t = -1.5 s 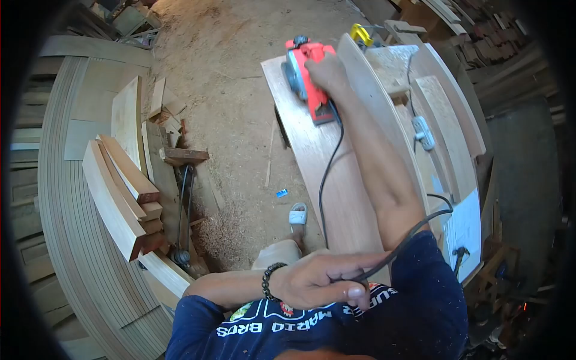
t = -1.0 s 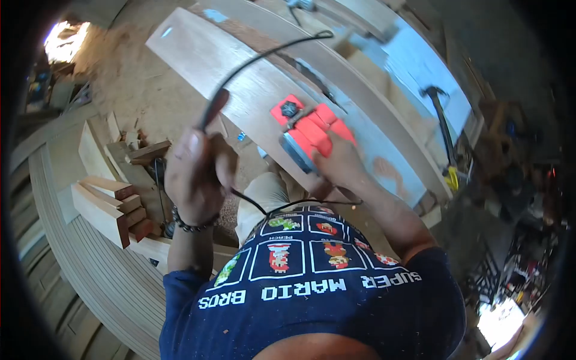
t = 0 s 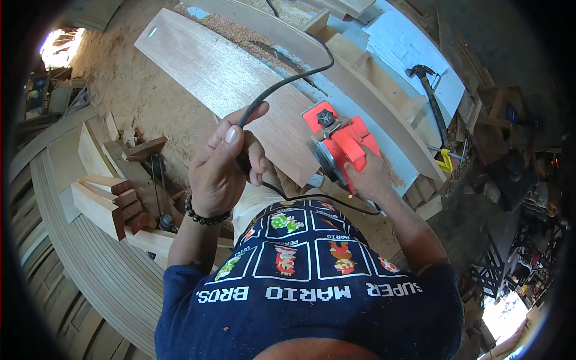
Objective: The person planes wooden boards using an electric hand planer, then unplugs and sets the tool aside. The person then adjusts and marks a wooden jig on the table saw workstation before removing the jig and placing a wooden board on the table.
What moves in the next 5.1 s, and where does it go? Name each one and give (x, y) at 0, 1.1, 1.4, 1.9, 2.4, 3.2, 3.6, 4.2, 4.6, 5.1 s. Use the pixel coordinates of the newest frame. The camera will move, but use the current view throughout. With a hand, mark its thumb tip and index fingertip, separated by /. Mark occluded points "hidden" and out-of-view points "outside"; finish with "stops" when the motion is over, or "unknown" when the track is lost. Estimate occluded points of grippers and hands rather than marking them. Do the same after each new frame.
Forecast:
red electric hand planer: (340, 146) (258, 77) (229, 55) (182, 30) (155, 17) (183, 62) (310, 130) (411, 61) outside outside
left hand: (225, 126)/(263, 107) (219, 91)/(264, 82) (184, 71)/(226, 63) (135, 61)/(167, 45) (109, 46)/(135, 28) (109, 64)/(137, 39) (124, 40)/(148, 17) unknown
right hand: (348, 164)/(355, 145) (258, 86)/(269, 76) (224, 61)/(234, 50) (176, 27)/(189, 18) (149, 11)/(161, 5) (179, 60)/(190, 47) (318, 142)/(326, 130) (428, 54)/(427, 51) outside outside

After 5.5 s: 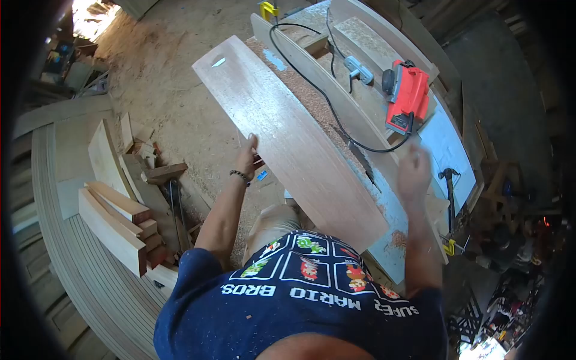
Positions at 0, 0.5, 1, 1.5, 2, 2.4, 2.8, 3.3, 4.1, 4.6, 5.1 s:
wide wooden board with a knot hole: (290, 146) (296, 162) (246, 225) (249, 285) (245, 301) (236, 296) (215, 291) (188, 286) (177, 287) stops
left hand: (251, 134)/(262, 142) (250, 172)/(255, 174) (218, 279)/(227, 261) (229, 320)/(235, 304) (231, 325)/(239, 316) (219, 315)/(230, 306) (194, 305)/(202, 303) (229, 326)/(213, 322) (232, 331)/(222, 328) (279, 301)/(274, 292) (292, 274)/(283, 264)
right hand: (404, 154)/(412, 145) (371, 247)/(380, 233) (367, 281)/(373, 265) (331, 306)/(331, 290) (318, 320)/(322, 306) (303, 306)/(308, 296) (276, 302)/(285, 299) (235, 287)/(243, 288) (276, 297)/(283, 288) (331, 285)/(333, 281) (382, 254)/(383, 246)

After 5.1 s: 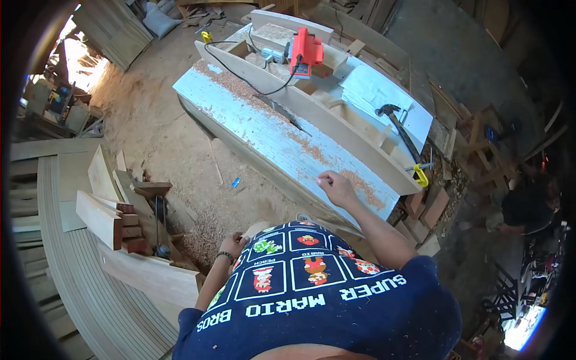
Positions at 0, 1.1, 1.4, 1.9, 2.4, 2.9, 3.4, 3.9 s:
red electric hand planer: (304, 52) (304, 52) (304, 52) (300, 51) (288, 39) stops
white power strip with cord: (273, 56) (273, 56) (273, 56) (273, 56) (273, 56) (265, 43) (238, 50) (227, 62)
left hand: (247, 239)/(240, 233) (232, 244)/(232, 248) (230, 245)/(228, 244) (183, 194)/(181, 194) (195, 82)/(198, 80) (213, 55)/(218, 57) (231, 50)/(227, 57) (217, 62)/(215, 63)
right hand: (319, 182)/(321, 178) (289, 125)/(289, 124) (284, 71)/(288, 69) (301, 46)/(314, 41) (262, 40)/(268, 41) (261, 46)/(261, 50) (242, 49)/(234, 63) (224, 51)/(223, 62)

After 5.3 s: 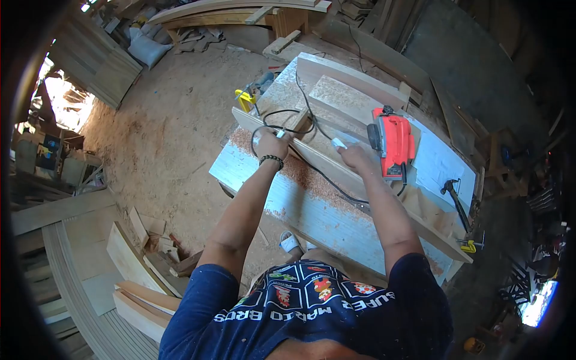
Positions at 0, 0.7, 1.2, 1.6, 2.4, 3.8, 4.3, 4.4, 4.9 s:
red electric hand planer: (392, 141) (391, 142) (350, 126) (176, 134) (165, 123) outside outside outside outside
left hand: (292, 133)/(271, 133) (281, 136)/(276, 138) (181, 133)/(183, 131) (139, 178)/(141, 179) (117, 163)/(119, 165) (166, 10)/(169, 10) outside outside outside
right hand: (337, 147)/(344, 151) (394, 133)/(396, 132) (366, 121)/(362, 104) (169, 123)/(181, 113) (169, 103)/(165, 107) outside outside stops

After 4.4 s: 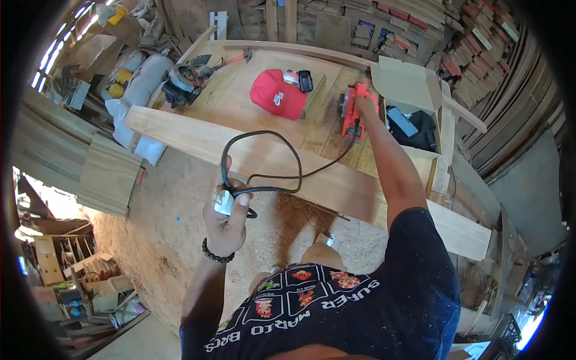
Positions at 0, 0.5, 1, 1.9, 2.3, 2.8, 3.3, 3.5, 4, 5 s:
white power strip with cord: outside outside outside outside outside outside (448, 291) (461, 274) hidden hidden
left hand: (244, 195)/(226, 161) (324, 133)/(338, 119) (353, 267)/(371, 260) outside outside outside (483, 306)/(483, 302) (465, 280)/(467, 274) (415, 331)/(415, 328) unknown
right hand: (352, 96)/(352, 99) (385, 154)/(387, 149) (273, 337)/(269, 339) (242, 354)/(240, 350) (255, 340)/(251, 337) outside/(286, 358) (295, 355)/(293, 354) (302, 356)/(300, 355) outside outside

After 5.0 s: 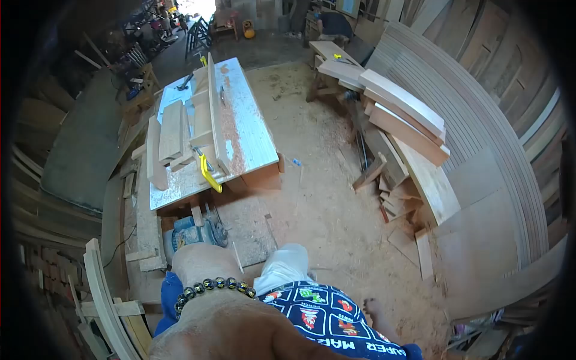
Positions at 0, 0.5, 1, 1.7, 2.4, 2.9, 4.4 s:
left hand: (221, 324)/(262, 286) (278, 117)/(289, 90) (283, 145)/(275, 143) (270, 129)/(259, 133) (227, 100)/(223, 102) (225, 113)/(219, 111) (235, 100)/(228, 111)
right hand: (365, 300)/(363, 303) (360, 268)/(363, 269) (375, 191)/(373, 191) (334, 124)/(335, 128) (321, 125)/(320, 127) (306, 98)/(309, 102) (278, 83)/(278, 84)

